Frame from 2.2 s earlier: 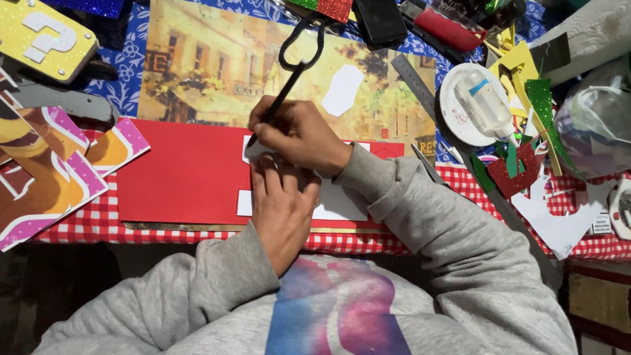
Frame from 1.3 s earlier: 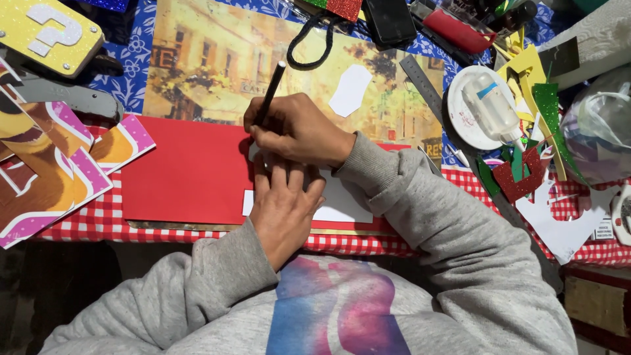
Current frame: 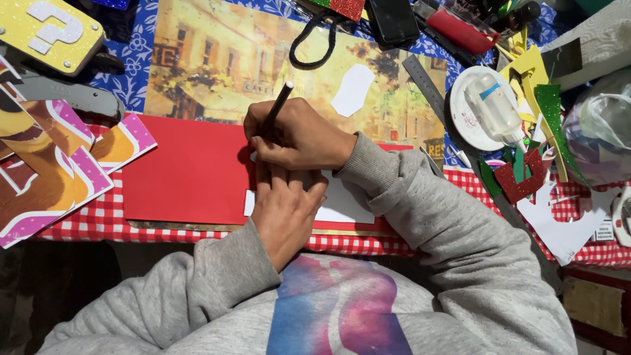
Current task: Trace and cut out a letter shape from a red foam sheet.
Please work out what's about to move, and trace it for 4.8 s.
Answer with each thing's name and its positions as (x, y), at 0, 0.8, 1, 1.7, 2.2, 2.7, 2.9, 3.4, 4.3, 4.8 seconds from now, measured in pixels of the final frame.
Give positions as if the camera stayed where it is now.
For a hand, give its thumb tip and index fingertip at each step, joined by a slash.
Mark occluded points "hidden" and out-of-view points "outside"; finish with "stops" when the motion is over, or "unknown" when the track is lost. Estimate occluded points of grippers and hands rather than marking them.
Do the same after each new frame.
black pen: (273, 112) (273, 107) (273, 114) (528, 174) outside (574, 259) (575, 258) (605, 269) (437, 174) (394, 143)
white paper scrap: (566, 230) (566, 230) (566, 230) (566, 230) (566, 230) (586, 240) (589, 234) (593, 233) (397, 201) (388, 201)
left hand: (318, 198)/(318, 180) (321, 200)/(320, 178) (320, 201)/(321, 179) (324, 198)/(321, 168) (326, 200)/(322, 170) (325, 201)/(322, 169) (325, 201)/(323, 170) (327, 201)/(323, 171) (316, 195)/(345, 170) (314, 197)/(342, 165)
right hand: (259, 144)/(256, 137) (256, 132)/(256, 128) (256, 141)/(255, 135) (491, 112)/(486, 102) (629, 236)/(621, 235) (551, 244)/(584, 249) (549, 243)/(579, 241) (600, 248)/(604, 249) (406, 163)/(385, 159) (361, 155)/(358, 154)

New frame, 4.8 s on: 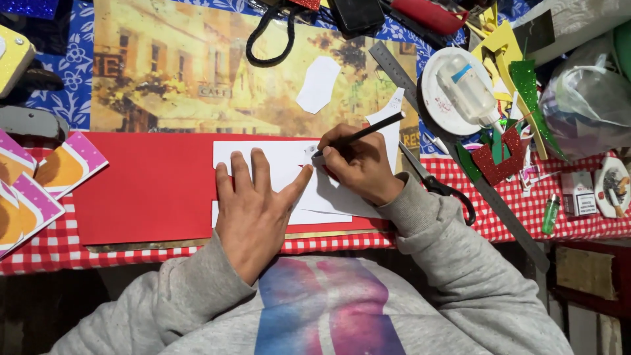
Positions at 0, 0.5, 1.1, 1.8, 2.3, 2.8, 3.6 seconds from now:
black pen: (359, 134) (357, 135) (356, 137) (446, 189) hidden hidden (423, 200)
left hand: (280, 198)/(306, 163) (280, 196)/(306, 163) (278, 196)/(305, 161) (290, 195)/(299, 161) (296, 211)/(291, 194) (292, 215)/(286, 196) (355, 216)/(359, 186)
right hand: (326, 150)/(323, 149) (326, 149)/(323, 148) (326, 151)/(321, 149) (412, 196)/(420, 180) unknown

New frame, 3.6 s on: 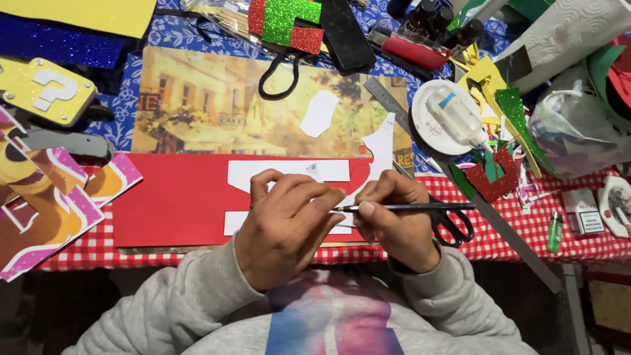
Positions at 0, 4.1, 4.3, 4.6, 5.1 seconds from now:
black pen: (404, 207) hidden hidden (452, 203) (463, 208)
thin pen ink refill: hidden (373, 304) (371, 303) (342, 216) (333, 204)
left hand: (338, 219)/(339, 192) (357, 262)/(368, 266) (344, 258)/(358, 260) (284, 218)/(299, 203) (273, 215)/(292, 193)

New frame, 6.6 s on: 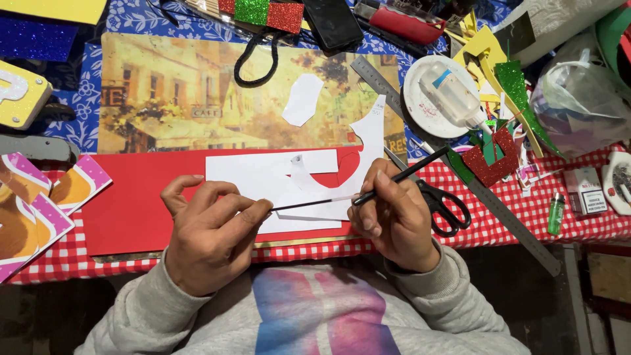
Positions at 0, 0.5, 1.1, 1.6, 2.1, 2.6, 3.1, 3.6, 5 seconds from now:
black pen: (402, 176) (409, 175) (366, 199) (367, 198) (368, 203) (409, 172) (339, 146) (357, 138) hidden
white paper scrap: (345, 195) (345, 195) (345, 195) (345, 195) (345, 195) (345, 195) (345, 195) (345, 195) (549, 188)
left hand: (253, 223)/(270, 204) (253, 222)/(269, 205) (300, 223)/(302, 200) (302, 220)/(302, 204) (287, 214)/(289, 210) (304, 221)/(303, 196) (299, 211)/(304, 184) (301, 209)/(303, 184) (294, 203)/(296, 172)
right hand: (387, 175)/(372, 189) (393, 173)/(378, 186) (328, 207)/(325, 205) (335, 203)/(331, 201) (329, 209)/(327, 204) (363, 166)/(354, 158) (308, 162)/(307, 159) (319, 156)/(316, 153) (571, 228)/(576, 214)

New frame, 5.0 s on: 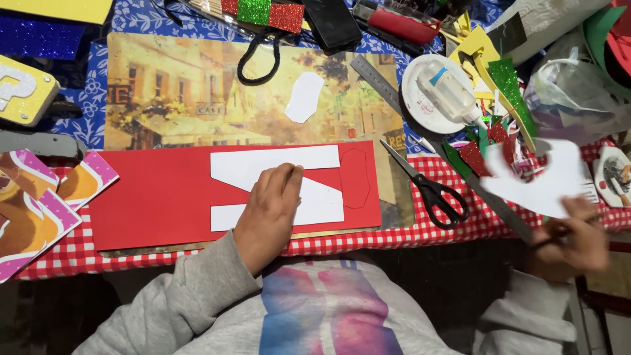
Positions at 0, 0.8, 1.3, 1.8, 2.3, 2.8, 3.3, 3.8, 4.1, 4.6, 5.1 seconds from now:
black pen: hidden (361, 148) (244, 124) (241, 124) (251, 123) (298, 119) (344, 116) (369, 112) (376, 112) (408, 101) (417, 231)
white paper scrap: (540, 184) (506, 204) stops
left hand: (295, 199)/(297, 168) (284, 206)/(294, 171) (284, 206)/(301, 170) (288, 202)/(298, 180) (288, 202)/(300, 174) (290, 202)/(300, 172) (293, 204)/(303, 170) (294, 203)/(304, 170) (294, 204)/(304, 170) (293, 203)/(303, 171) (311, 237)/(313, 199)
right hand: (562, 224)/(566, 210) (333, 139)/(313, 123) (225, 149)/(220, 145) (217, 143)/(216, 142) (227, 144)/(227, 142) (274, 140)/(272, 140) (318, 138)/(318, 137) (342, 135)/(340, 135) (349, 134)/(349, 132) (372, 120)/(367, 119) (388, 222)/(387, 206)

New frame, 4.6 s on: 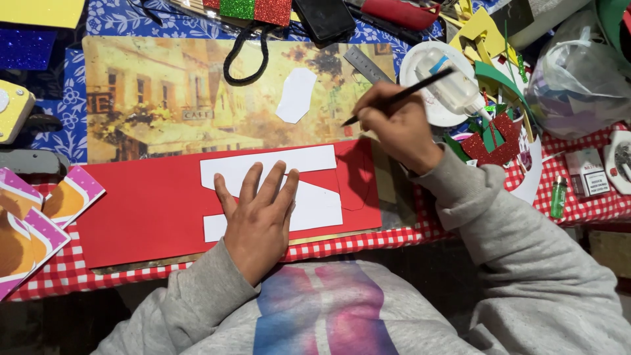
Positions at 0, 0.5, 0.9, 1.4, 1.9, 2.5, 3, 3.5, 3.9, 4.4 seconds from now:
black pen: (398, 97) (410, 234) (407, 249) (409, 258) (409, 253) (409, 253) (407, 247) (390, 141) stops
paper letter N template: (271, 192) (271, 192) (267, 188) (258, 171) (246, 120) (187, 83) (216, 73) (205, 79) (205, 79) hidden
red foam sheet: (219, 202) (219, 202) (219, 202) (219, 202) (219, 202) (219, 202) (219, 202) (246, 204) (251, 197) (277, 86)
black-handled scissors: (424, 197) (424, 197) (424, 197) (424, 197) (424, 197) (424, 197) (424, 197) (424, 197) (424, 197) (434, 213)
left hand: (285, 207)/(293, 173) (304, 240)/(305, 202) (295, 224)/(307, 189) (292, 208)/(306, 183) (230, 126)/(205, 102) (104, 57)/(110, 45) (229, 22)/(235, 7) (284, 204)/(281, 145) (275, 174)/(271, 142) (253, 22)/(254, 0)
right hand: (362, 117)/(357, 116) (383, 223)/(381, 206) (380, 233)/(378, 220) (382, 236)/(380, 226) (383, 231)/(381, 222) (382, 231)/(379, 222) (381, 223)/(379, 215) (389, 160)/(404, 163) (416, 175)/(428, 164) (430, 206)/(437, 189)

